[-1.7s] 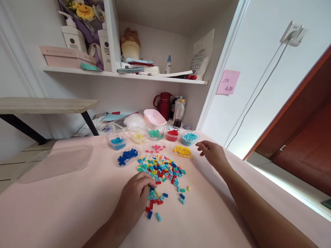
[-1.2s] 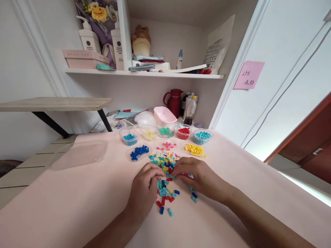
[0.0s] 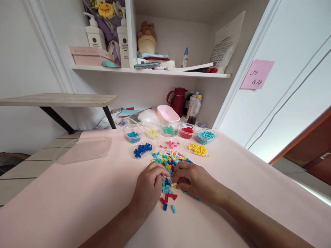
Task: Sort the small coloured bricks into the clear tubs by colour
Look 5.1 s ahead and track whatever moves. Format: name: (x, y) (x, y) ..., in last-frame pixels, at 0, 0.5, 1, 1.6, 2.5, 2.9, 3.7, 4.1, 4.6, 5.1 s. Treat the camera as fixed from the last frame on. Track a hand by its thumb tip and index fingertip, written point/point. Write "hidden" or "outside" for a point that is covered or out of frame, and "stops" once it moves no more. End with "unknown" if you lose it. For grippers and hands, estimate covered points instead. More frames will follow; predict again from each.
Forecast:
pale yellow brick: (174, 185) (177, 172) (174, 151) (152, 131) hidden hidden hidden hidden hidden hidden
left hand: (157, 177)/(170, 179) (157, 177)/(170, 177) (156, 178)/(169, 180) (149, 170)/(158, 170) (153, 168)/(161, 169) (154, 168)/(161, 169) (155, 170)/(164, 172) (159, 174)/(169, 177) stops
right hand: (178, 185)/(175, 186) (179, 175)/(179, 175) (176, 154)/(177, 154) (158, 132)/(156, 134) (183, 173)/(172, 171) (179, 179)/(172, 180) (179, 178)/(173, 174) (175, 185)/(169, 180) (177, 180)/(169, 177) (175, 186)/(172, 188)

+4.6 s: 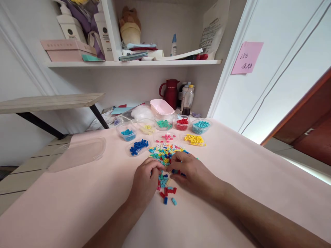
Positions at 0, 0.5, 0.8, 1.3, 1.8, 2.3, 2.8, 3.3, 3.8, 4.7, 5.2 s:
pale yellow brick: hidden hidden (172, 171) (172, 177) (170, 178) (170, 178) (170, 178) hidden hidden (168, 179) hidden
left hand: (155, 170)/(167, 170) (155, 170)/(167, 170) (155, 170)/(166, 172) (154, 171)/(166, 172) (153, 170)/(165, 172) (153, 171)/(165, 172) (150, 168)/(160, 167) stops
right hand: (174, 174)/(167, 172) (173, 180)/(170, 182) (178, 172)/(174, 172) (178, 178)/(169, 176) (182, 177)/(177, 180) (179, 168)/(179, 170) (174, 165)/(172, 169) (170, 177)/(164, 174) (172, 170)/(162, 172) (174, 178)/(170, 180) (152, 119)/(151, 115)

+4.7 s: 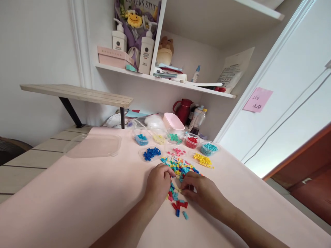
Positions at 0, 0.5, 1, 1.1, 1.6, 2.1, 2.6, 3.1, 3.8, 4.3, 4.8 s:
pale yellow brick: hidden hidden hidden hidden hidden (177, 184) (181, 177) (170, 128) hidden hidden hidden
pale yellow-green brick: (167, 196) (167, 196) (167, 196) (167, 196) (167, 196) (167, 196) (167, 196) (167, 196) (169, 188) (170, 182) (174, 188)
left hand: (166, 175)/(176, 178) (165, 176)/(175, 178) (164, 175)/(173, 175) (164, 173)/(173, 174) (165, 174)/(174, 174) (165, 174)/(174, 175) (165, 174)/(173, 174) (164, 173)/(172, 173) (166, 173)/(173, 171) (164, 173)/(171, 170) (164, 173)/(173, 173)
right hand: (187, 191)/(183, 192) (172, 130)/(171, 126) (186, 170)/(182, 172) (188, 177)/(182, 178) (181, 185)/(176, 187) (182, 183)/(177, 187) (187, 177)/(184, 179) (172, 131)/(169, 129) (171, 208)/(164, 203) (180, 182)/(172, 185) (183, 185)/(177, 186)

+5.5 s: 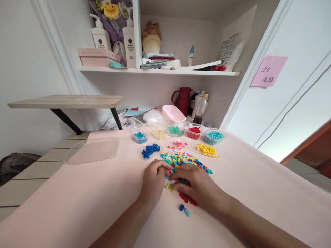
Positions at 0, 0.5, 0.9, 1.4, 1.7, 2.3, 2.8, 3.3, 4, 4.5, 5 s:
pale yellow-green brick: (169, 187) (169, 191) (160, 218) (164, 224) (161, 220) (164, 222) (176, 170) hidden hidden hidden hidden
left hand: (162, 171)/(171, 170) (163, 172)/(172, 171) (163, 172)/(173, 170) (163, 171)/(171, 169) (163, 172)/(171, 169) (163, 172)/(172, 170) (162, 172)/(170, 171) (160, 169)/(169, 170) (169, 164)/(173, 164) (176, 178)/(188, 171) (178, 185)/(193, 181)
right hand: (174, 185)/(172, 185) (173, 191)/(168, 191) (173, 191)/(171, 195) (166, 224)/(159, 230) (167, 216)/(155, 221) (166, 219)/(160, 228) (180, 168)/(175, 173) (169, 125)/(165, 122) (211, 157)/(204, 159) (210, 168)/(199, 168) (209, 170)/(197, 172)

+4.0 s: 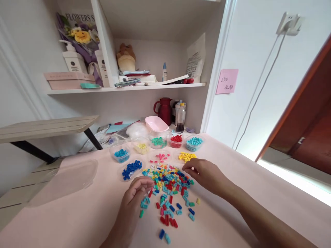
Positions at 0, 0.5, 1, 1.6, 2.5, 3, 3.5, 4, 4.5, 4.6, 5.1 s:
pale yellow brick: hidden hidden hidden hidden hidden hidden (170, 192) (167, 196) (169, 190) (171, 184) hidden
left hand: (146, 186)/(152, 184) (156, 201)/(168, 189) (158, 208)/(174, 200) (156, 207)/(172, 207) (156, 210)/(172, 211) (155, 210)/(172, 211) (157, 207)/(173, 195) (156, 208)/(173, 203) (156, 205)/(172, 200) (155, 204)/(170, 202) (149, 204)/(164, 206)
right hand: (189, 169)/(183, 172) (189, 181)/(180, 183) (188, 184)/(178, 188) (184, 187)/(175, 189) (178, 195)/(176, 197) (176, 192)/(173, 195) (172, 191)/(170, 194) (171, 194)/(166, 200) (172, 195)/(169, 194) (174, 188)/(172, 187) (151, 137)/(148, 134)

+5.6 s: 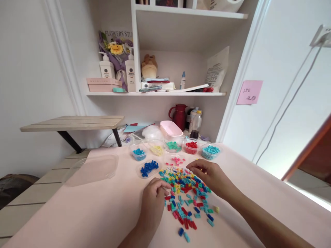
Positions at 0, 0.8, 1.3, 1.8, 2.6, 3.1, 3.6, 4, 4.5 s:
small yellow brick: hidden hidden hidden hidden (181, 190) (214, 162) hidden hidden hidden
left hand: (161, 189)/(170, 189) (172, 193)/(183, 192) (166, 191)/(175, 190) (165, 194)/(177, 195) (167, 196)/(180, 194) (168, 195)/(179, 196) (168, 195)/(180, 197) (166, 196)/(179, 196) (167, 199)/(182, 194)
right hand: (192, 169)/(188, 170) (197, 194)/(185, 193) (191, 193)/(183, 192) (187, 194)/(180, 192) (183, 191)/(180, 192) (216, 162)/(212, 161) (223, 155)/(217, 154) (199, 176)/(193, 178) (189, 188)/(180, 185)

